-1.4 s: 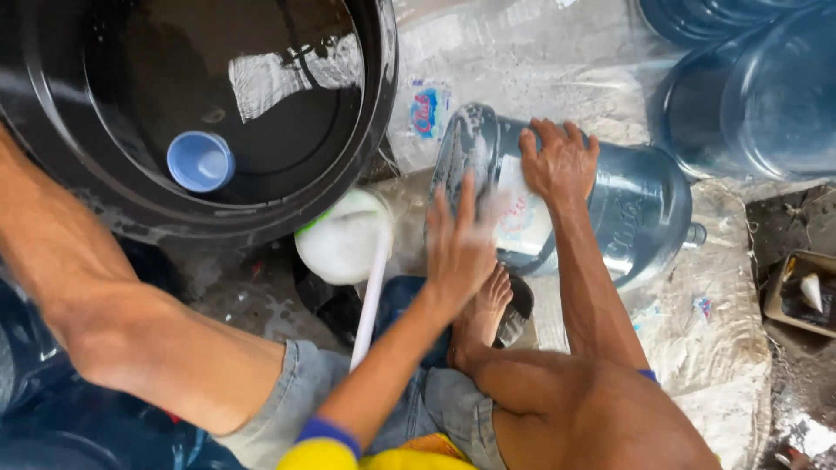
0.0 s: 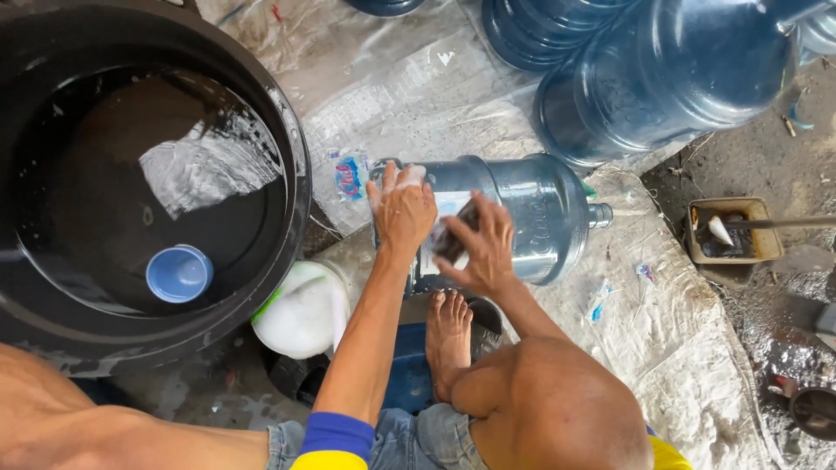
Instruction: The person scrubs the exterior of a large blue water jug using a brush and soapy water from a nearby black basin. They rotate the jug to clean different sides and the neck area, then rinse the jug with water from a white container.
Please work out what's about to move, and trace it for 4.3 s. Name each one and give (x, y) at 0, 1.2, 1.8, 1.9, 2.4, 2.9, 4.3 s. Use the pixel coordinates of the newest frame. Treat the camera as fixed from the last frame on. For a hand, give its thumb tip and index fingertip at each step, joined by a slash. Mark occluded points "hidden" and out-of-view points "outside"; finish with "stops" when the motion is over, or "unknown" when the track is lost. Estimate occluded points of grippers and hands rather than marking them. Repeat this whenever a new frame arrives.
large blue water jug: (481, 222) (465, 213) (465, 206) (458, 204) (459, 198) (455, 192) (428, 166)
dark scrubbing sponge: (457, 232) (492, 169) (453, 194) (492, 180) (489, 201) (462, 219) (452, 149)
left hand: (425, 185)/(424, 186) (421, 233)/(415, 229) (416, 232)/(406, 210) (408, 228)/(398, 201) (400, 210)/(394, 195) (394, 199)/(388, 192) (451, 241)/(426, 211)
right hand: (432, 258)/(440, 220) (465, 175)/(489, 150) (431, 219)/(435, 181) (462, 189)/(490, 161) (463, 210)/(483, 183) (435, 231)/(452, 198) (423, 165)/(438, 133)

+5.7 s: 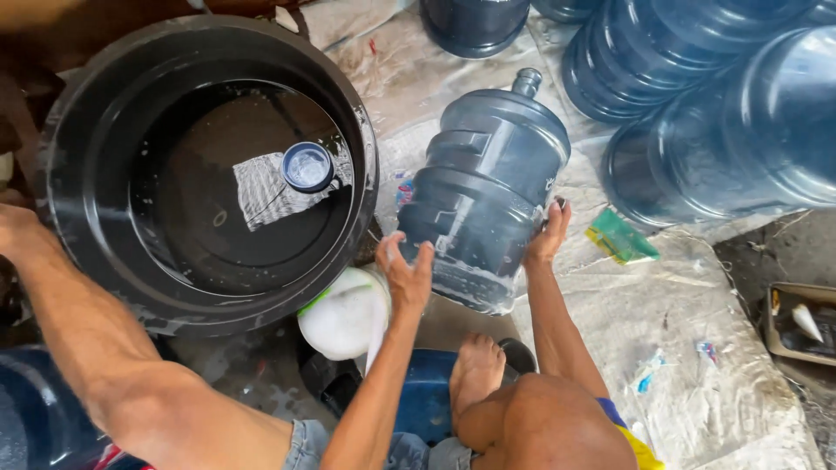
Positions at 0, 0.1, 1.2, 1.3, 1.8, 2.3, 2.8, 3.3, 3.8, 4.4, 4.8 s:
large blue water jug: (483, 193) (478, 192) (490, 199) (491, 200) (494, 197) (498, 203) (480, 193) (467, 180) (473, 180) (473, 184) (473, 187)
dark scrubbing sponge: (554, 209) (533, 195) (541, 194) (507, 222) (515, 209) (553, 203) (541, 259) (494, 236) (486, 209) (503, 191) (491, 190)
left hand: (428, 246)/(405, 237) (438, 253)/(412, 239) (511, 294)/(468, 251) (508, 294)/(466, 253) (514, 305)/(462, 251) (517, 313)/(457, 253) (408, 238)/(401, 237) (443, 251)/(413, 234) (465, 261)/(427, 235) (474, 264)/(434, 238) (494, 276)/(444, 246)
right hand: (557, 198)/(564, 193) (524, 193)/(537, 178) (516, 194)/(541, 181) (477, 242)/(494, 213) (485, 219)/(505, 196) (532, 201)/(555, 188) (548, 232)/(542, 234) (469, 263)/(475, 224) (463, 231)/(468, 199) (463, 206)/(474, 183) (465, 204)/(473, 182)

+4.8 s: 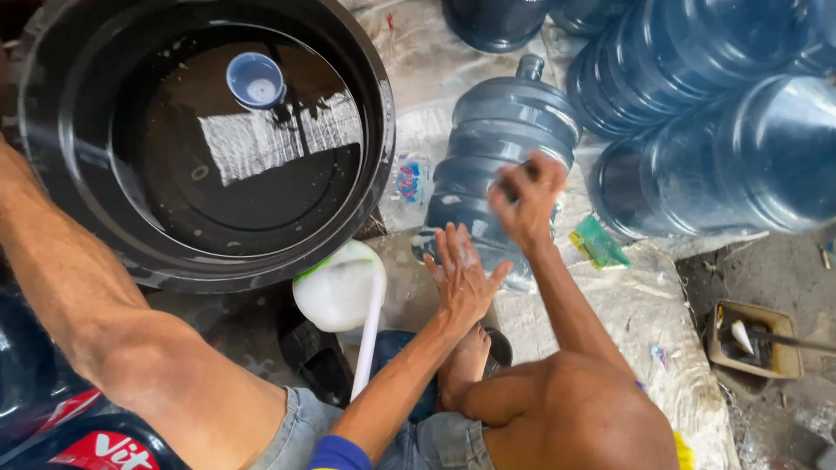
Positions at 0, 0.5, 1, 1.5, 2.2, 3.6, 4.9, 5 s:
large blue water jug: (500, 176) (507, 175) (509, 176) (522, 180) (511, 171) (503, 182) (496, 188) (499, 189)
dark scrubbing sponge: (517, 181) (489, 207) (501, 179) (511, 198) (524, 223) (542, 220) (547, 216) (548, 217)
left hand: (509, 264)/(463, 230) (519, 267)/(470, 235) (527, 274)/(484, 236) (455, 222)/(446, 218) (479, 236)/(437, 213) (465, 236)/(426, 213) (462, 246)/(421, 219) (463, 245)/(422, 220)
right hand: (490, 192)/(501, 172) (462, 237)/(464, 207) (477, 192)/(483, 166) (593, 211)/(593, 211) (499, 245)/(509, 202) (521, 220)/(546, 202) (535, 213)/(553, 200) (536, 214)/(554, 200)

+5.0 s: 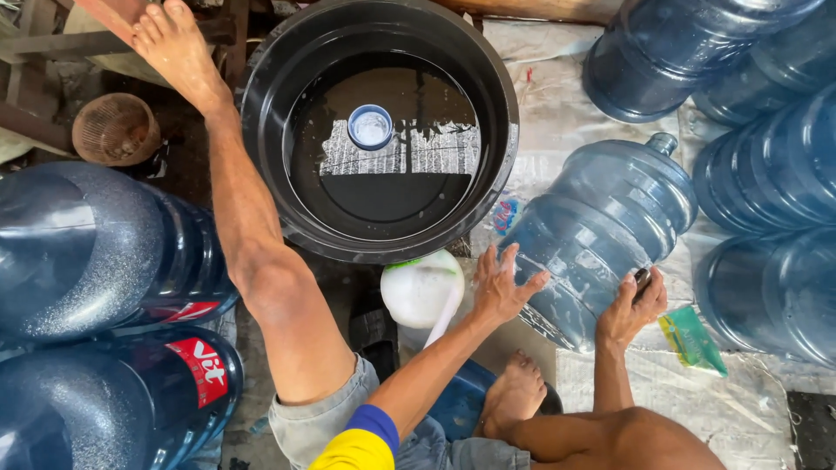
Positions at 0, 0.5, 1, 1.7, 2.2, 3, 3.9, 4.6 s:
dark scrubbing sponge: (641, 282) (641, 284) (643, 284) (647, 290) (647, 289) (655, 298) (629, 249) (640, 234)
left hand: (551, 276)/(515, 246) (552, 274)/(517, 246) (554, 274)/(517, 245) (558, 273)/(522, 245) (559, 274)/(523, 245) (575, 288)/(536, 251) (614, 351)/(608, 311) (617, 354)/(610, 315)
right hand: (629, 275)/(652, 268) (629, 278)/(654, 271) (631, 280)/(655, 272) (631, 279)/(671, 275) (633, 280)/(671, 275) (647, 290)/(674, 284) (598, 258)/(623, 231) (613, 236)/(633, 219)

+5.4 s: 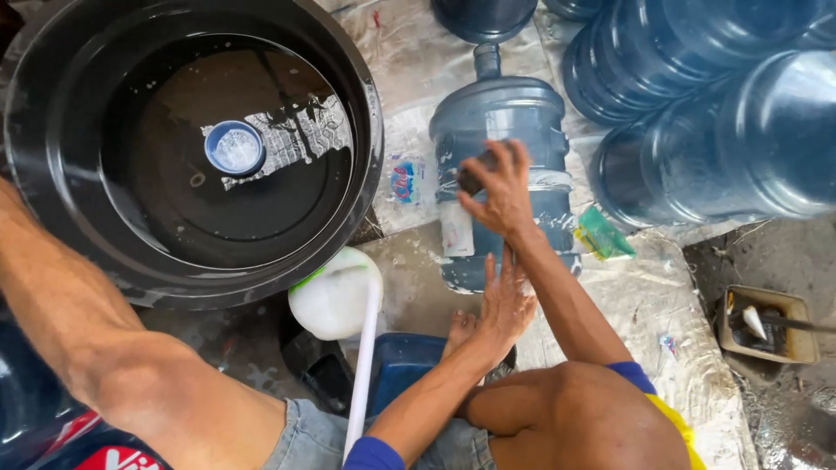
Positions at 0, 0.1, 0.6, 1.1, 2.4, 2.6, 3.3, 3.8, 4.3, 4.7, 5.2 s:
large blue water jug: (502, 180) (501, 178) (495, 178) (482, 175) (468, 176) (464, 172) (456, 178) (457, 180) stops
dark scrubbing sponge: (479, 172) (491, 180) (536, 182) (538, 169) (518, 124) (497, 126) (501, 124) (522, 129) (522, 128) (531, 159) (522, 207)
left hand: (534, 290)/(533, 259) (544, 286)/(533, 252) (531, 289)/(517, 254) (503, 293)/(486, 256) (499, 282)/(488, 247) (499, 281)/(486, 247) (435, 262)/(435, 264) (431, 263)/(431, 265) (429, 263)/(427, 264) (438, 256)/(415, 240) (386, 189)/(392, 200)
right hand: (459, 193)/(463, 164) (473, 213)/(468, 185) (515, 195)/(527, 166) (521, 175)/(541, 160) (496, 130)/(514, 111) (478, 134)/(499, 111) (482, 125)/(502, 111) (511, 125)/(524, 125) (520, 125)/(525, 130) (517, 157)/(529, 154) (520, 190)/(508, 202)

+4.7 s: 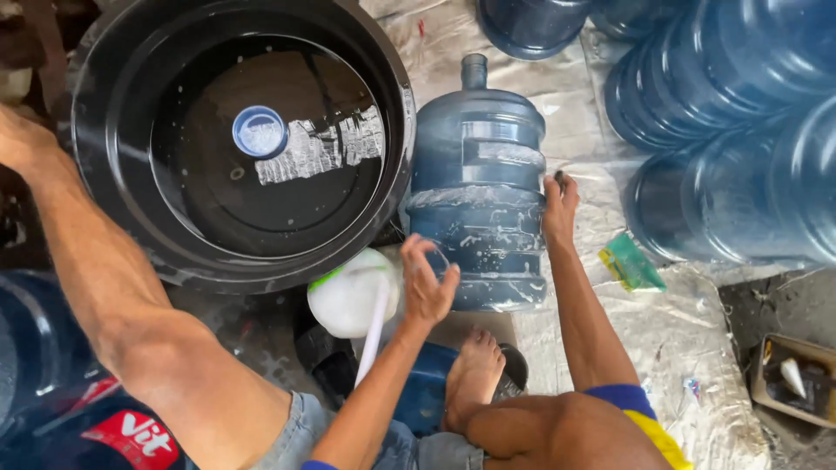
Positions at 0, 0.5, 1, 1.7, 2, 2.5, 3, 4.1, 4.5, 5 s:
large blue water jug: (477, 196) (477, 197) (555, 163) (517, 156) (517, 156) (517, 156) (517, 156) (510, 149) (502, 170) (489, 181)
dark scrubbing sponge: (560, 181) (547, 229) (554, 240) (569, 264) (427, 291) (370, 272) (359, 293) (596, 206) (600, 195) (592, 167)
left hand: (455, 269)/(435, 251) (412, 197)/(416, 208) (440, 172)/(448, 161) (380, 218)/(390, 208) (325, 216)/(321, 204) (349, 216)/(347, 222) (353, 214)/(349, 217) (597, 122)/(575, 107) (577, 170)/(547, 145) (523, 193)/(515, 164)
right hand: (546, 178)/(560, 176) (546, 211)/(532, 222) (629, 214)/(608, 197) (590, 262)/(583, 252) (422, 326)/(422, 277) (360, 320)/(362, 275) (356, 319)/(349, 279) (622, 183)/(616, 168) (590, 178)/(606, 163) (587, 155)/(587, 136)

